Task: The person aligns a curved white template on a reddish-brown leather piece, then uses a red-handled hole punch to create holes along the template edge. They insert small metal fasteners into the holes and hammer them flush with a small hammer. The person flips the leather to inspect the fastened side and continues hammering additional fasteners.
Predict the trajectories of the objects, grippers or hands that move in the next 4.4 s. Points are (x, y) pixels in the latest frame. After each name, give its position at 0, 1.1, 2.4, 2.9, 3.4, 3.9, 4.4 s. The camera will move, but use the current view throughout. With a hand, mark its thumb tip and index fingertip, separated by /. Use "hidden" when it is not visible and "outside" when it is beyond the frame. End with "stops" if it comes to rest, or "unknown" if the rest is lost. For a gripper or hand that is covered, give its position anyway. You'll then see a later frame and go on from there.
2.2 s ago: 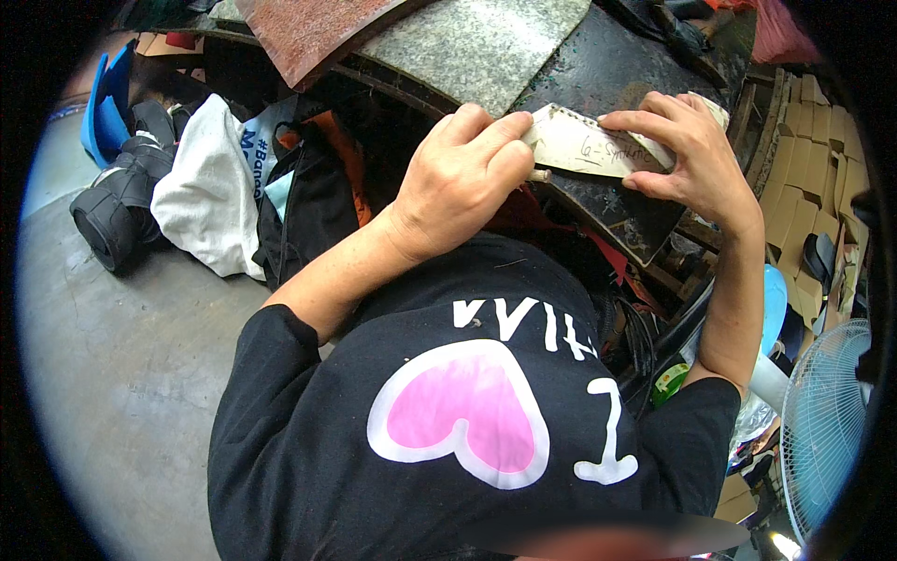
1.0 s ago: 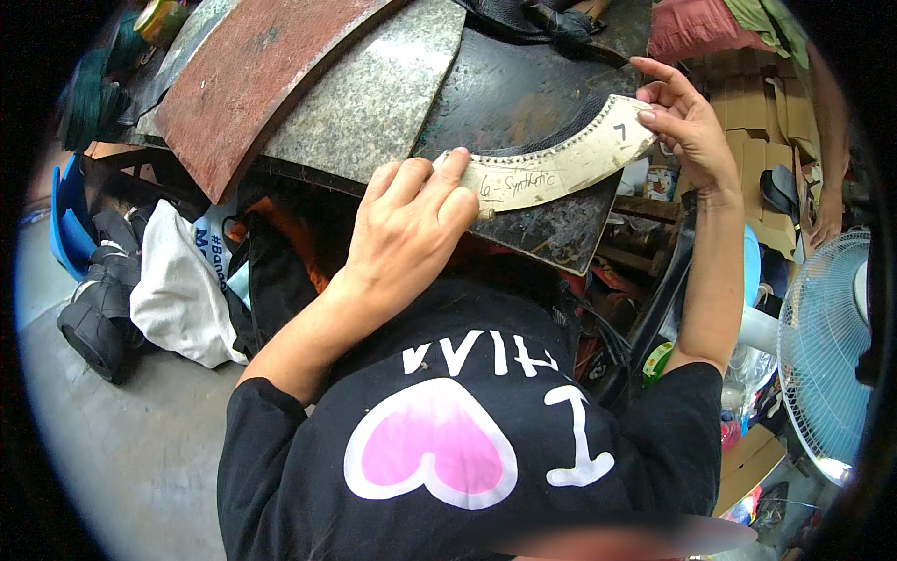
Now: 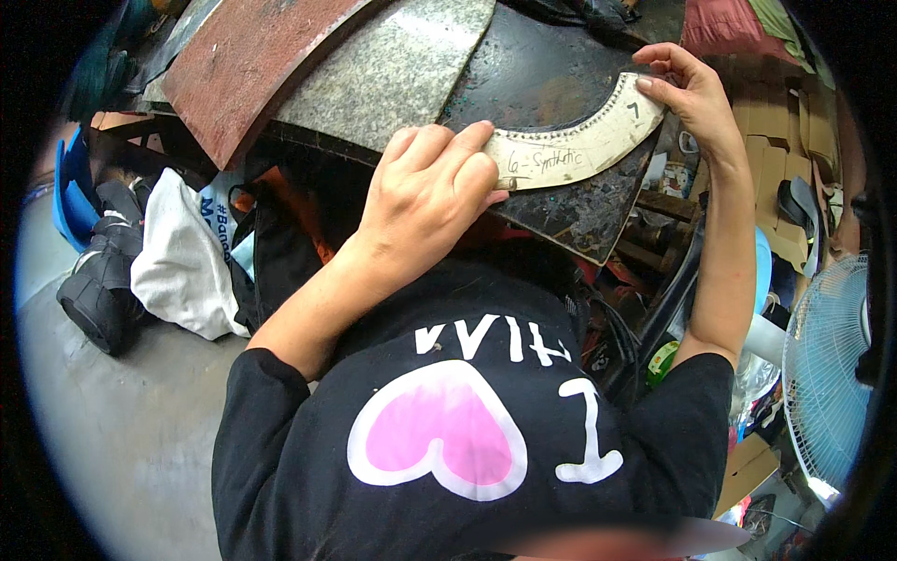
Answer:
slim metal hand tool: (505, 184) (519, 185) (552, 195) (558, 193) (555, 190) (553, 191) (555, 199)
left hand: (493, 193)/(472, 175) (494, 192)/(483, 174) (527, 191)/(528, 175) (534, 189)/(540, 171) (529, 186)/(536, 169) (529, 188)/(532, 171) (534, 195)/(534, 178)
right hand: (640, 81)/(636, 56) (646, 103)/(699, 50) (643, 98)/(689, 51) (650, 94)/(668, 51) (649, 94)/(663, 51) (643, 94)/(654, 51) (639, 94)/(650, 52)

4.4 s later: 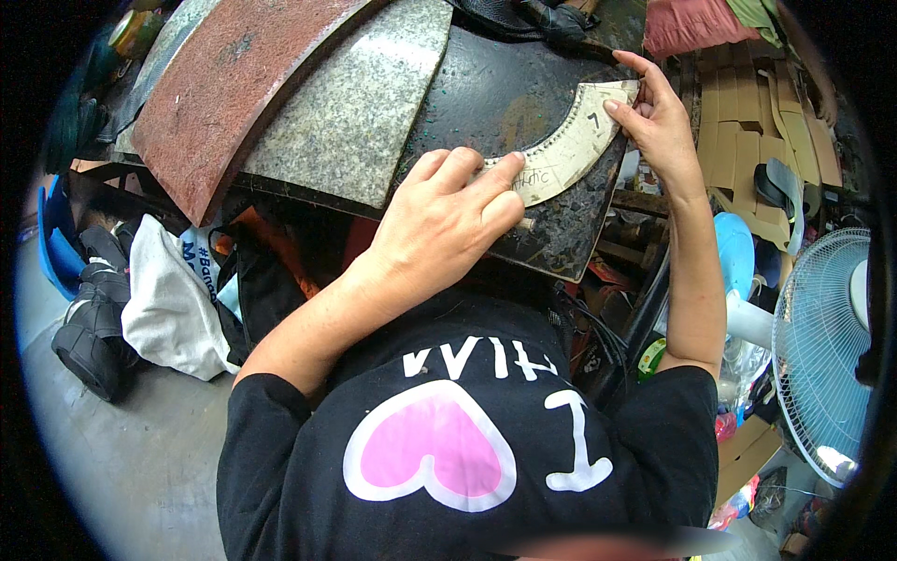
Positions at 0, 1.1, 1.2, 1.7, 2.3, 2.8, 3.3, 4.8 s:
curved white template: (544, 171) (539, 172) (538, 173) (539, 175) (538, 175) (546, 173) (523, 169) (494, 183)
slim metal hand tool: (524, 223) (528, 214) (528, 211) (537, 170) (544, 157) (554, 159) (469, 196) (353, 214)
left hand: (502, 221)/(501, 204) (503, 212)/(499, 196) (507, 211)/(503, 193) (514, 208)/(518, 165) (525, 198)/(534, 155) (532, 197)/(538, 154) (467, 203)/(445, 198) (391, 215)/(359, 231)
right hand: (603, 101)/(612, 56) (581, 158)/(586, 111) (577, 171)/(584, 110) (574, 175)/(582, 105) (571, 170)/(576, 111) (571, 170)/(578, 110) (562, 193)/(561, 129) (479, 216)/(465, 158)

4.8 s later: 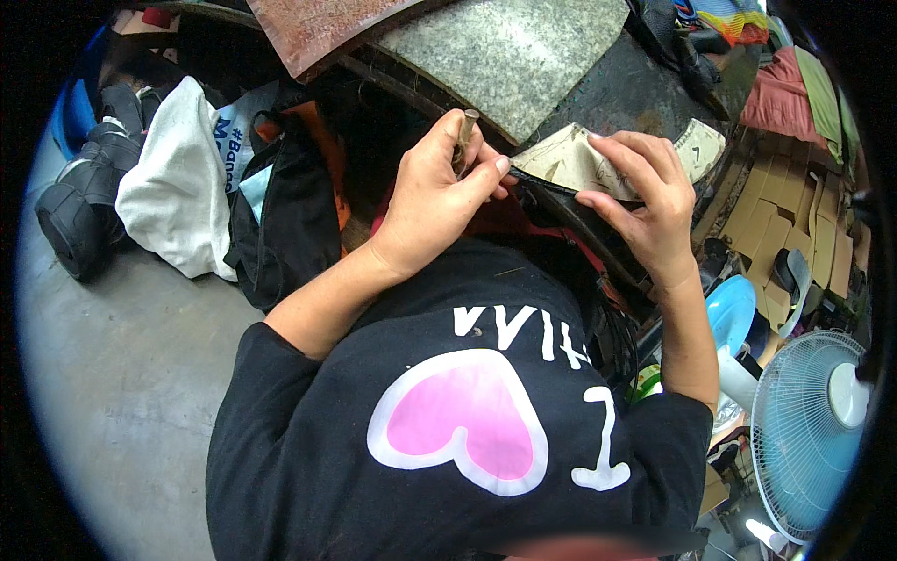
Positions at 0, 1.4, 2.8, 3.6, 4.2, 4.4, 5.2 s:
curved white template: (617, 171) (611, 171) (639, 175) (653, 175) stops
slim metal hand tool: (464, 140) (491, 143) (606, 224) (620, 207) (625, 207) (628, 208) (655, 206)
small dark hammer: (704, 67) (704, 67) (704, 67) (701, 66) (801, 120) (771, 127) (755, 115)
left hand: (501, 158)/(466, 160) (523, 161)/(495, 159) (586, 210)/(591, 197) (602, 198)/(605, 188) (603, 196)/(611, 186) (594, 198)/(609, 189) (620, 198)/(644, 182)
right hand: (583, 193)/(599, 138) (579, 187)/(586, 133) (695, 151)/(705, 117) (723, 76)/(713, 37) (786, 135)/(794, 126) (755, 149)/(757, 140) (701, 138)/(708, 121)

